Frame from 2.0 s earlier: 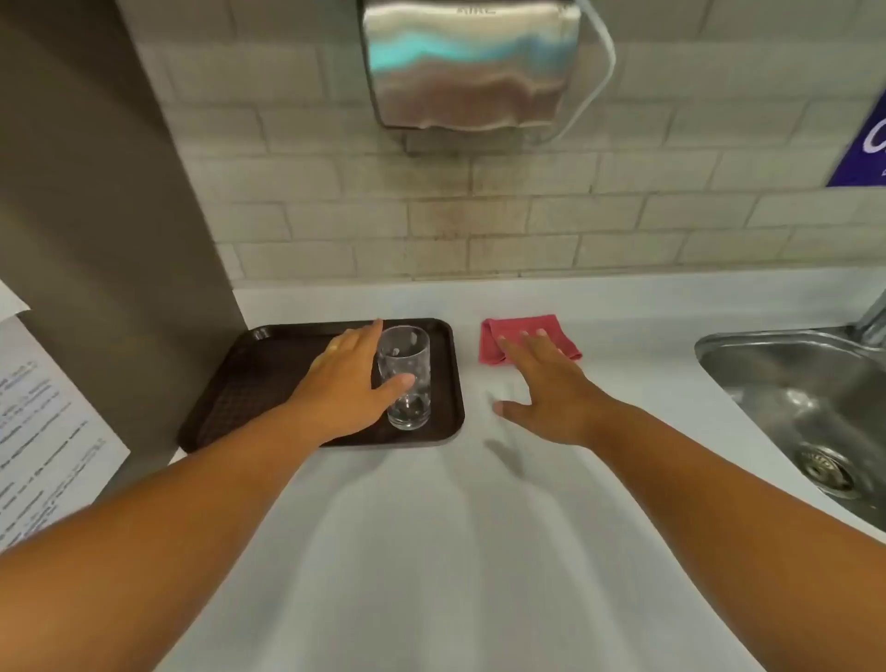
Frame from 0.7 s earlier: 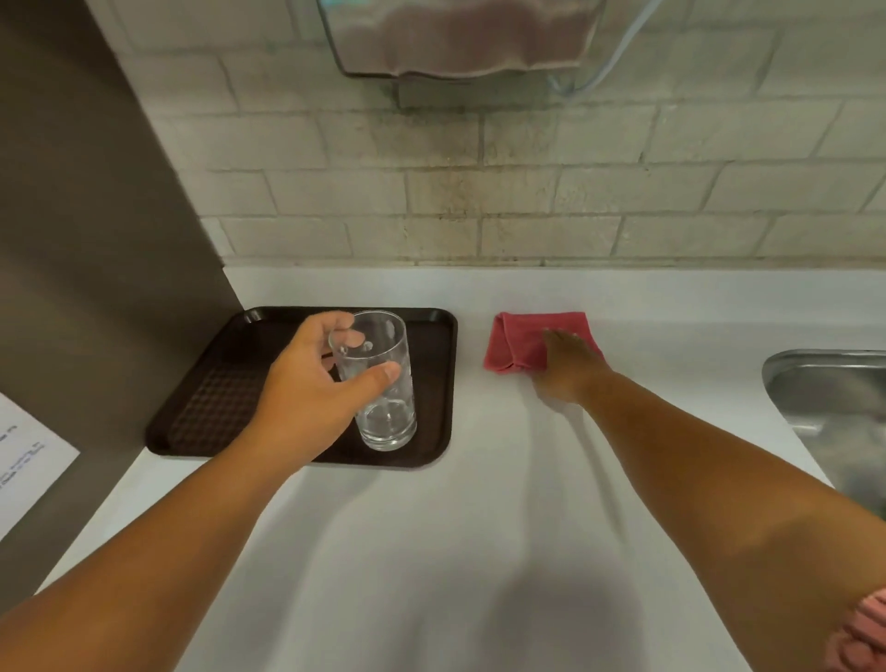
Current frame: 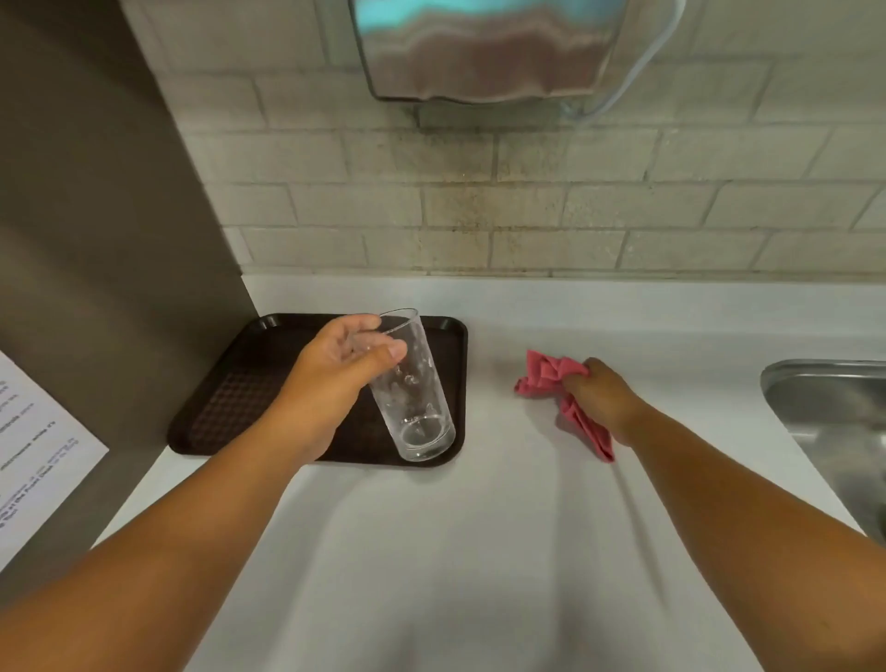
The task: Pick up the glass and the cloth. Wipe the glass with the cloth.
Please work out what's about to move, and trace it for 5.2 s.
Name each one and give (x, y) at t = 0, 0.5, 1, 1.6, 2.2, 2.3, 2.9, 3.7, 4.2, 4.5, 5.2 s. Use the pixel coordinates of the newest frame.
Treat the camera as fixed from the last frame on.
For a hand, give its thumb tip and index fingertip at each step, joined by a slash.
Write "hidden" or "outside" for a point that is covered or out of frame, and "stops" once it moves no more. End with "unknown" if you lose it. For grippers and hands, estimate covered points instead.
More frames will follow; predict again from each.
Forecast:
clear drinking glass: (410, 387) (401, 407) (378, 374) (371, 426) (377, 430) (368, 420) (361, 409) (360, 417) (348, 391) (375, 422) (368, 385)
pink cloth: (566, 396) (550, 442) (358, 488) (375, 384) (374, 379) (372, 374) (343, 465) (357, 459) (362, 477) (364, 408) (364, 484)
left hand: (403, 350)/(382, 322) (386, 340)/(398, 335) (369, 337)/(402, 343) (361, 338)/(387, 353) (369, 349)/(380, 376) (358, 332)/(385, 344) (354, 334)/(376, 347) (343, 338)/(381, 347) (314, 310)/(370, 324) (356, 329)/(399, 334) (347, 302)/(382, 317)
right hand: (573, 385)/(566, 397) (581, 384)/(558, 395) (378, 539)/(369, 439) (398, 424)/(383, 324) (411, 425)/(373, 330) (410, 427)/(376, 341) (383, 474)/(330, 457) (398, 485)/(365, 438) (396, 516)/(353, 449) (390, 452)/(357, 370) (395, 516)/(353, 461)

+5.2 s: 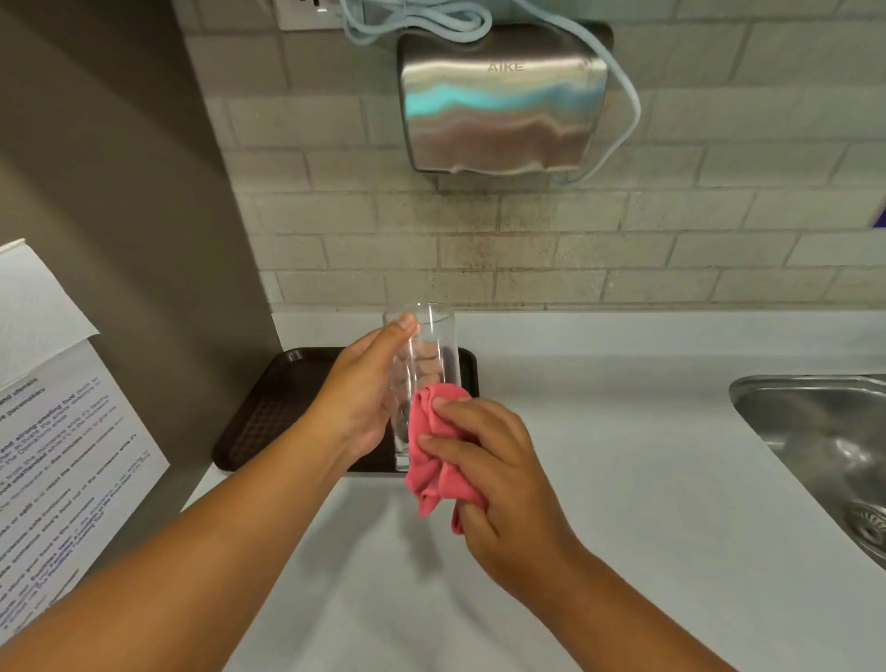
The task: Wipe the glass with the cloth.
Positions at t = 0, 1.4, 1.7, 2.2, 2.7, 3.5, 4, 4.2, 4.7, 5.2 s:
clear drinking glass: (424, 387) (446, 404) (426, 377) (444, 398) (443, 406) (455, 416) (448, 386) (454, 387) (460, 368) (464, 383)
pink cloth: (439, 452) (452, 357) (460, 417) (463, 386) (456, 383) (468, 378) (480, 420) (479, 422) (479, 381) (488, 363)
left hand: (411, 320)/(429, 335) (437, 335)/(454, 348) (422, 309)/(437, 326) (439, 331)/(452, 350) (440, 333)/(451, 356) (451, 342)/(471, 358) (438, 317)/(451, 327) (439, 317)/(456, 330) (472, 272)/(467, 317) (436, 281)/(465, 318)
right hand: (462, 478)/(425, 439) (457, 372)/(462, 302) (453, 427)/(464, 347) (457, 353)/(476, 306) (439, 387)/(476, 310) (441, 393)/(476, 309) (461, 383)/(483, 323) (453, 407)/(504, 324) (450, 390)/(513, 307) (485, 312)/(481, 272)

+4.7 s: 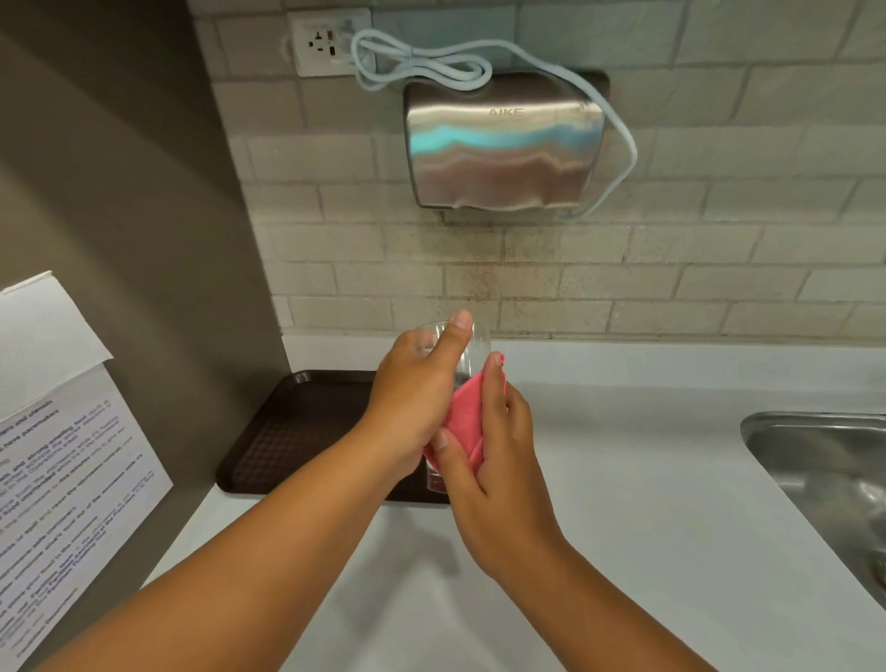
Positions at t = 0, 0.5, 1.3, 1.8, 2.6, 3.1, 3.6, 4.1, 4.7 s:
clear drinking glass: (453, 402) (456, 417) (438, 404) (455, 441) (445, 446) (436, 417) (432, 411) (456, 450) (431, 413)
pink cloth: (467, 418) (479, 399) (467, 422) (463, 385) (455, 385) (452, 482) (446, 419) (454, 370) (443, 411)
left hand: (464, 309)/(462, 350) (430, 317)/(461, 351) (412, 310)/(452, 346) (438, 343)/(488, 362) (433, 340)/(486, 360) (406, 319)/(449, 344) (436, 306)/(439, 330) (444, 343)/(456, 358) (404, 319)/(442, 350)
right hand: (438, 426)/(501, 346) (476, 349)/(474, 308) (462, 381)/(464, 331) (463, 366)/(485, 312) (444, 395)/(481, 315) (456, 415)/(468, 374) (433, 418)/(482, 346) (454, 366)/(472, 308) (437, 426)/(468, 343)

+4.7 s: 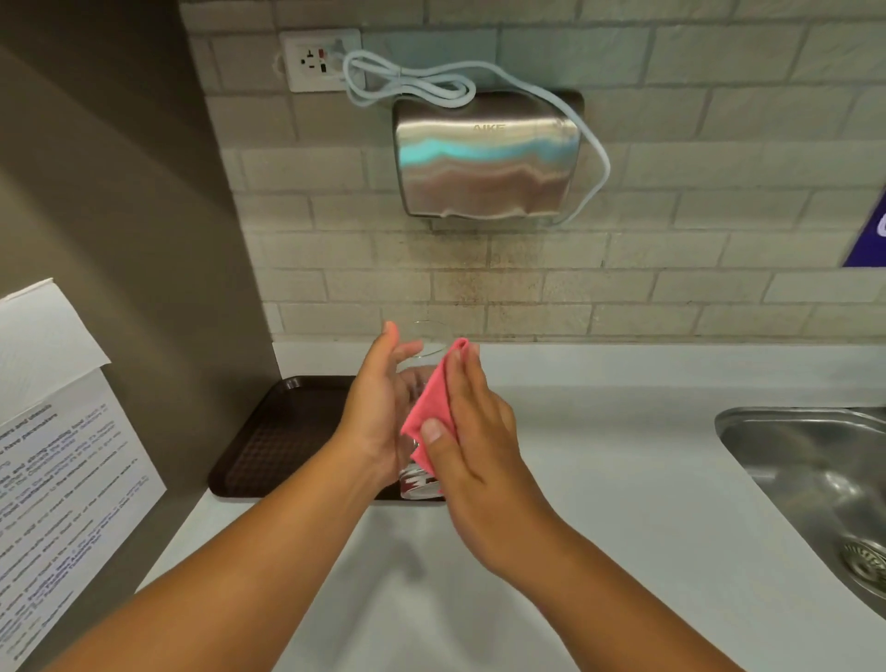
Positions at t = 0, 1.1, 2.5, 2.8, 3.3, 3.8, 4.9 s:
clear drinking glass: (422, 410) (441, 406) (463, 435) (427, 408) (459, 467) (449, 488) (471, 497)
pink cloth: (435, 405) (462, 411) (481, 389) (444, 429) (482, 436) (463, 417) (495, 484)
left hand: (396, 321)/(432, 350) (453, 293)/(454, 316) (441, 342)/(473, 366) (404, 326)/(434, 356) (436, 381)/(475, 400) (437, 394)/(482, 400) (473, 396)/(475, 427)
right hand: (430, 418)/(457, 341) (459, 389)/(486, 338) (477, 345)/(482, 316) (441, 425)/(465, 370) (483, 394)/(496, 361) (459, 431)/(486, 374) (498, 426)/(480, 405)

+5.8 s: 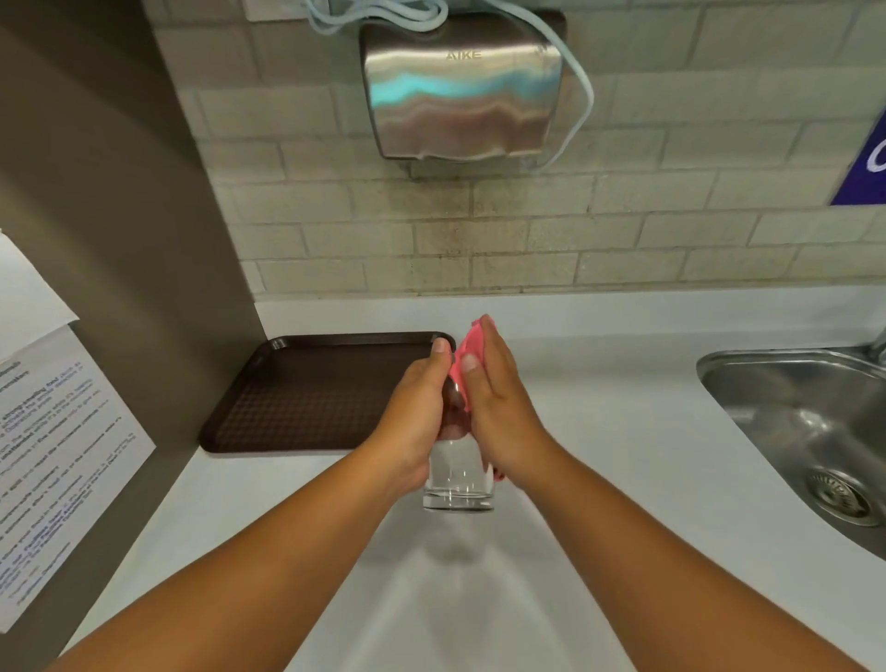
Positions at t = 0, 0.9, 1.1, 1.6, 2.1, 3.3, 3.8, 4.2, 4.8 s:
clear drinking glass: (458, 432) (451, 421) (445, 425) (408, 409) (419, 409) (418, 401) (436, 420) (433, 412) (427, 420)
pink cloth: (467, 360) (453, 334) (468, 375) (430, 383) (447, 395) (444, 403) (459, 371) (458, 358) (452, 334)
left hand: (441, 339)/(472, 360) (432, 338)/(462, 348) (432, 338)/(452, 362) (395, 334)/(440, 361) (372, 333)/(427, 359) (403, 315)/(425, 366) (411, 333)/(460, 379) (436, 318)/(458, 369) (415, 324)/(468, 349)
right hand: (463, 355)/(484, 315) (460, 337)/(474, 303) (474, 338)/(463, 321) (406, 430)/(445, 423) (437, 366)/(453, 329) (444, 400)/(452, 348) (465, 344)/(451, 321) (461, 342)/(450, 316) (441, 340)/(454, 297)

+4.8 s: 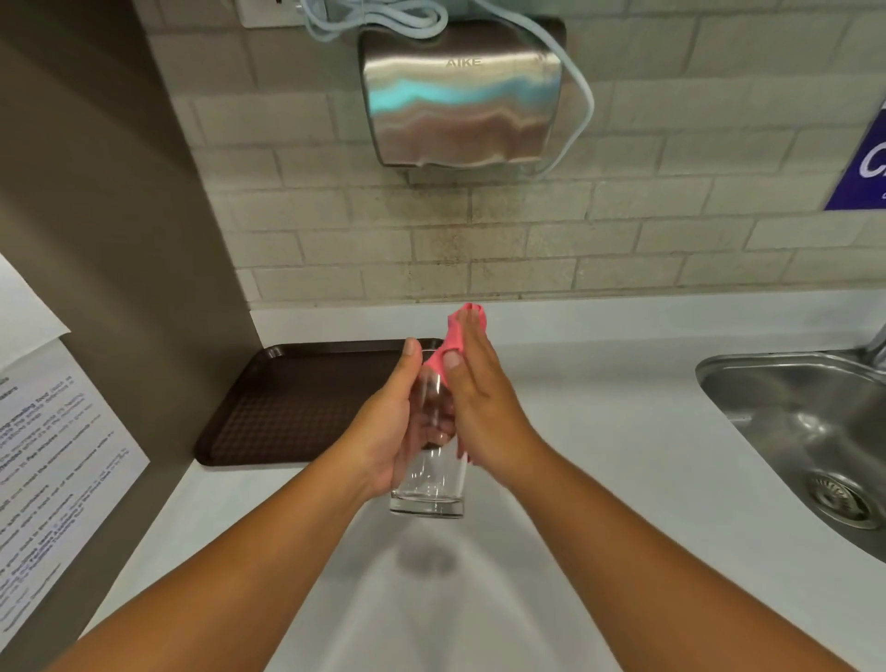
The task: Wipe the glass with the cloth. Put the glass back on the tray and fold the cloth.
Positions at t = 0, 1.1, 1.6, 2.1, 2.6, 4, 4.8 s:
clear drinking glass: (433, 434) (414, 385) stops
pink cloth: (455, 344) (511, 446) (537, 439) (537, 425) (525, 425) (546, 409) (530, 371)
left hand: (418, 334)/(471, 359) (417, 327)/(404, 338) (433, 362)/(401, 348) (444, 351)/(439, 362) (516, 386)/(533, 391) (510, 376)/(517, 367) (503, 343)/(504, 338)
right hand: (445, 350)/(456, 306) (527, 407)/(507, 401) (553, 403)/(536, 391) (556, 391)/(527, 377) (559, 361)/(547, 339) (568, 378)/(568, 383) (542, 350)/(537, 340)

